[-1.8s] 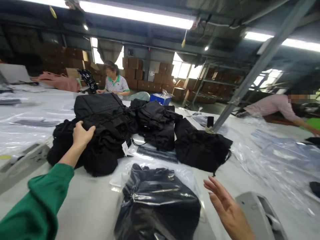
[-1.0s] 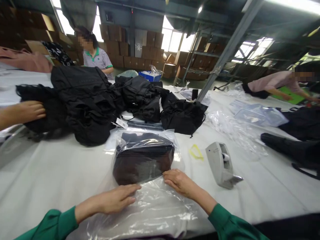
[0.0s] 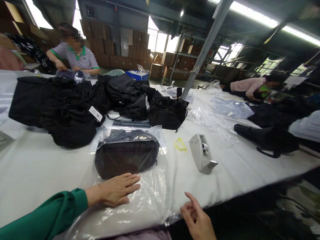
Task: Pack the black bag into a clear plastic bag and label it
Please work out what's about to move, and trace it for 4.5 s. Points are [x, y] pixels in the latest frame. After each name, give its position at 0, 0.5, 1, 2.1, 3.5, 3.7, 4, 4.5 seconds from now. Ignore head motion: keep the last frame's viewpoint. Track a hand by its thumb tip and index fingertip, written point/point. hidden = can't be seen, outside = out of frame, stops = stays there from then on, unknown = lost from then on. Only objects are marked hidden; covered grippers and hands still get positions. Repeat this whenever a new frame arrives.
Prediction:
black bag in clear plastic bag: [127, 157] [129, 157] [130, 157] [131, 155] [131, 150] [132, 148] [133, 146] [134, 145]
left hand: [129, 204]/[142, 186] [137, 197]/[145, 192] [110, 192]/[120, 177] [72, 213]/[90, 209] unknown
right hand: [181, 208]/[180, 199] [180, 194]/[182, 205] [149, 182]/[144, 178] [174, 193]/[159, 194] [163, 146]/[160, 145] [163, 146]/[160, 145] [167, 149]/[165, 155] [165, 147]/[169, 138]

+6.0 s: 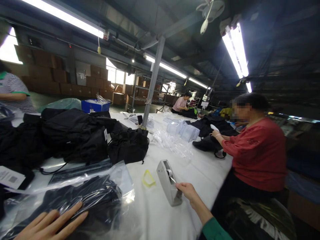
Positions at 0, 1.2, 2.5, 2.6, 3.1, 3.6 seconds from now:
black bag in clear plastic bag: hidden [67, 230] [61, 221] [60, 220] [69, 210] [60, 228]
piece of clear tape: [174, 181] [152, 203] [97, 191] [97, 189] [102, 179] hidden
right hand: [176, 183]/[176, 189] [150, 200]/[151, 205] [101, 202]/[103, 192] [102, 198]/[102, 194] [101, 177]/[107, 179] [96, 207]/[87, 194]

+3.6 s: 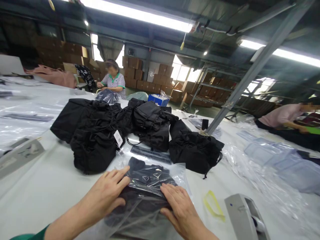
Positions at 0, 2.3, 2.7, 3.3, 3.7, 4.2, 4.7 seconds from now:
black bag in clear plastic bag: [142, 203] hidden hidden [144, 209] [134, 217] [130, 211] [129, 203]
piece of clear tape: hidden outside outside [201, 239] [124, 187] [127, 185] [127, 183]
right hand: [165, 206]/[161, 188] outside outside [194, 235]/[192, 238] [126, 199]/[132, 200] [131, 191]/[133, 192] [133, 184]/[130, 181]

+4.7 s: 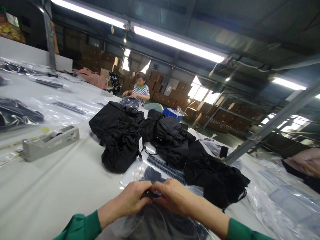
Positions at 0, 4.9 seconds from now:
black bag in clear plastic bag: [156, 215] outside
yellow-backed barcode label strip: [8, 159] outside
left hand: [148, 200]/[152, 195] outside
right hand: [160, 197]/[157, 193] outside

